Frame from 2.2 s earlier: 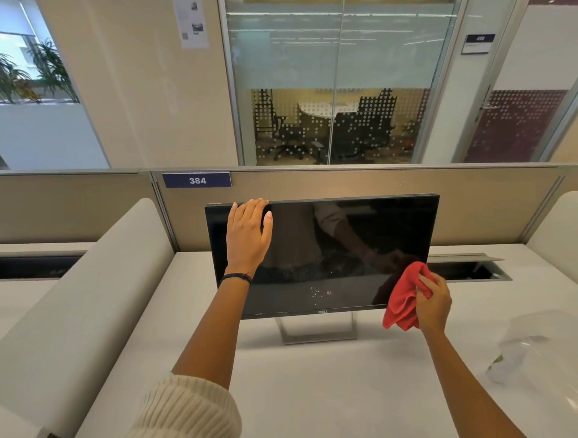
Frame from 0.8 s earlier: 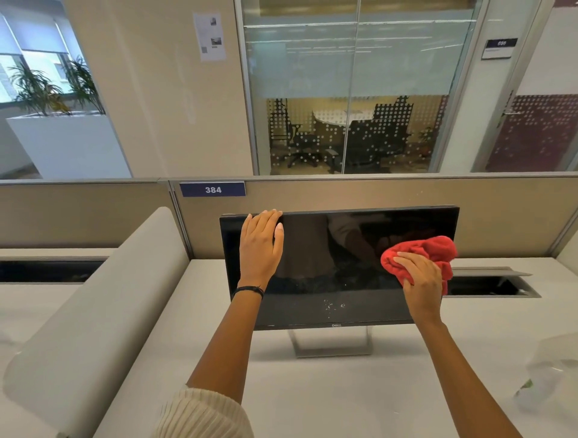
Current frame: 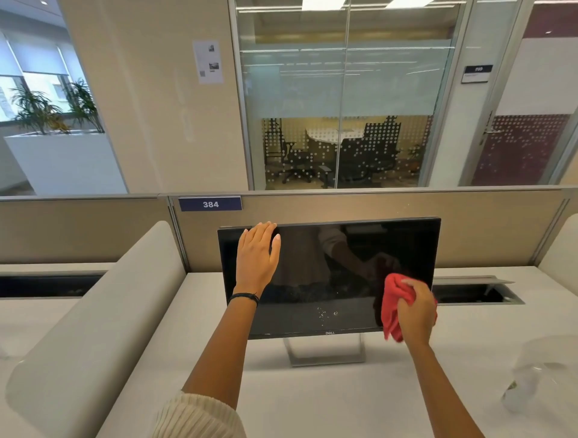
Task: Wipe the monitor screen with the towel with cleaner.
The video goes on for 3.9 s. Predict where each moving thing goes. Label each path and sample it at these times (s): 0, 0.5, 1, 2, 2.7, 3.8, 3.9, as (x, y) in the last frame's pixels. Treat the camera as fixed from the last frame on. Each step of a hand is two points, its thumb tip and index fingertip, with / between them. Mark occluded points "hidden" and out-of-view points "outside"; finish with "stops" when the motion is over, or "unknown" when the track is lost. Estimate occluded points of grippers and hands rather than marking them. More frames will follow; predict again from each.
red microfiber towel: (397, 303) (414, 239) (415, 279) (428, 244) (405, 334) (336, 357) (334, 360)
right hand: (403, 288)/(404, 281) (399, 240)/(400, 227) (401, 280)/(405, 271) (430, 235)/(434, 219) (422, 314)/(422, 318) (337, 346)/(338, 333) (341, 340)/(340, 328)

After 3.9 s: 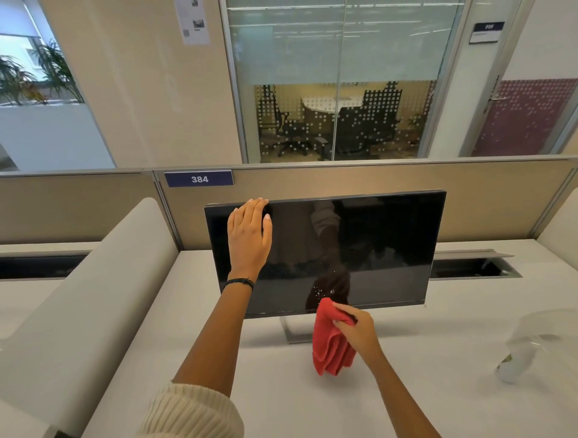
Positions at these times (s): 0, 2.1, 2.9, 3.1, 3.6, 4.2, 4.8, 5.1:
red microfiber towel: (331, 338) (368, 313) (356, 317) (346, 317) (386, 330) (364, 279) (356, 219) (369, 250)
left hand: (267, 216)/(264, 203) (269, 213)/(266, 202) (269, 214)/(265, 202) (269, 214)/(265, 202) (251, 218)/(250, 204) (243, 215)/(242, 203) stops
right hand: (338, 318)/(337, 306) (348, 327)/(342, 315) (337, 332)/(335, 315) (329, 327)/(322, 312) (394, 314)/(395, 307) (380, 259)/(385, 250) (331, 229)/(328, 217) (347, 265)/(343, 250)

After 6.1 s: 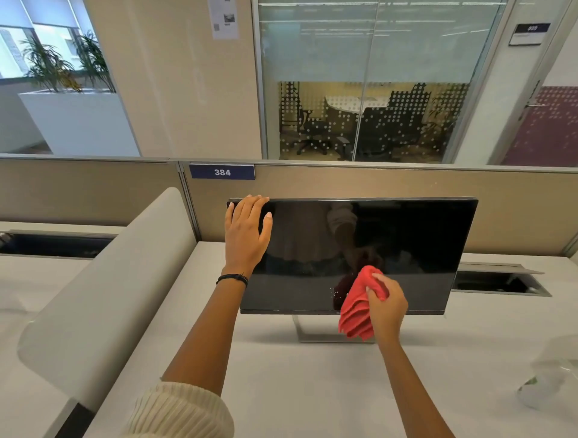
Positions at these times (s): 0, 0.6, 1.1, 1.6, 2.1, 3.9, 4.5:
red microfiber towel: (361, 303) (358, 213) (368, 259) (380, 310) (371, 304) (383, 307) (380, 329)
right hand: (372, 283)/(376, 275) (333, 227)/(326, 209) (347, 285)/(343, 262) (359, 321)/(361, 310) (341, 312)/(349, 293) (370, 309)/(360, 296) (383, 318)/(393, 310)

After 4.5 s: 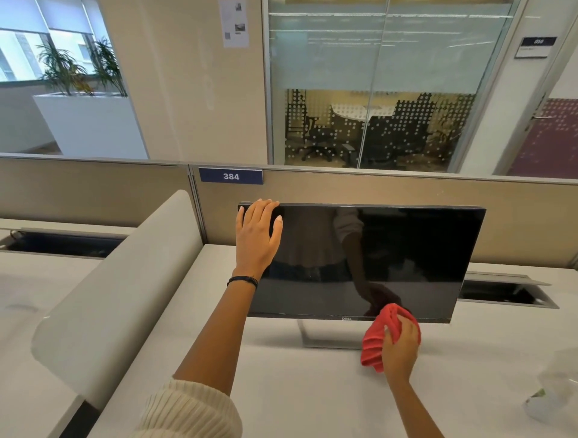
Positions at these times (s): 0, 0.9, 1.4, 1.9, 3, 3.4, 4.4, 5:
red microfiber towel: (386, 336) (324, 243) (328, 320) (300, 231) (279, 325) (308, 325) (413, 333) (447, 336)
left hand: (280, 216)/(276, 204) (256, 203)/(265, 202) (253, 203)/(264, 202) (251, 201)/(266, 202) (263, 210)/(267, 201) (267, 210)/(268, 198) (367, 211)/(359, 200) (372, 212)/(361, 203)
right hand: (389, 324)/(399, 317) (298, 260)/(303, 231) (312, 340)/(299, 326) (288, 245)/(284, 222) (265, 329)/(260, 313) (289, 323)/(295, 318) (392, 336)/(382, 325) (421, 332)/(439, 331)

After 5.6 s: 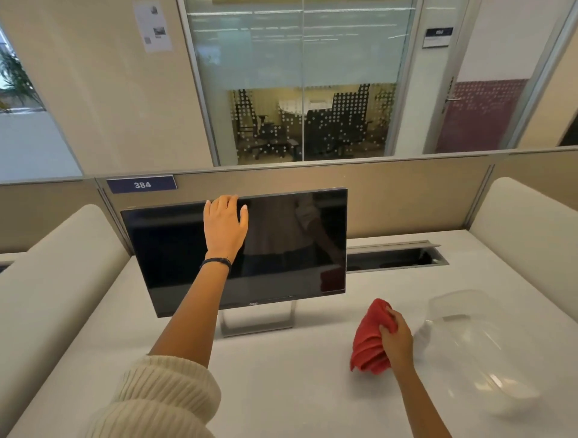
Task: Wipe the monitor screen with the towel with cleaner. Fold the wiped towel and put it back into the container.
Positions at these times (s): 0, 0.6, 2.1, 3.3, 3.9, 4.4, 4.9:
red microfiber towel: (372, 337) (380, 358) (492, 389) (466, 336) (414, 296) (390, 302) (365, 291)
left hand: (244, 205)/(236, 197) (320, 270)/(320, 253) (472, 323)/(475, 328) (415, 258)/(432, 256) (403, 230)/(435, 242) (416, 223)/(445, 239) (360, 213)/(372, 211)
right hand: (384, 325)/(387, 315) (392, 340)/(384, 329) (513, 335)/(515, 326) (523, 347)/(508, 326) (450, 319)/(438, 317) (413, 331)/(394, 361) (420, 319)/(416, 309)

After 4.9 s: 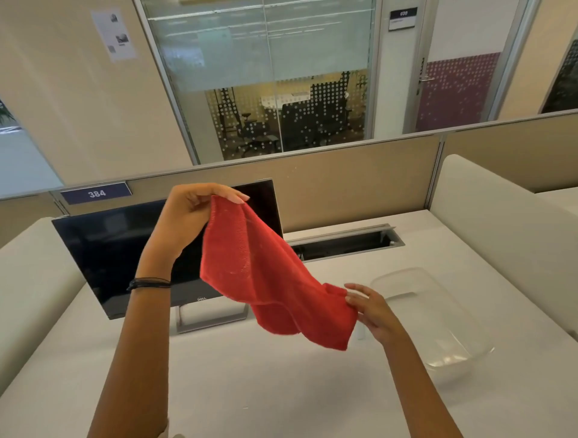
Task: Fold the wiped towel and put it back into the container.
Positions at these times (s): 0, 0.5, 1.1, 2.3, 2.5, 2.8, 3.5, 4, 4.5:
red microfiber towel: (271, 275) (262, 253) (262, 242) (279, 235) (279, 236) (278, 233) (272, 239) (277, 239) (283, 237)
left hand: (231, 202)/(243, 199) (171, 209)/(175, 202) (173, 203)/(170, 192) (180, 212)/(173, 197) (180, 213)/(174, 200) (178, 213)/(170, 199) (174, 211)/(166, 197) (176, 209)/(173, 195) (179, 216)/(177, 213)
right hand: (345, 299)/(343, 289) (363, 236)/(365, 233) (367, 203)/(373, 198) (377, 182)/(380, 171) (379, 182)/(380, 177) (379, 189)/(381, 177) (373, 184)/(372, 183) (382, 195)/(375, 190) (386, 190)/(383, 187)

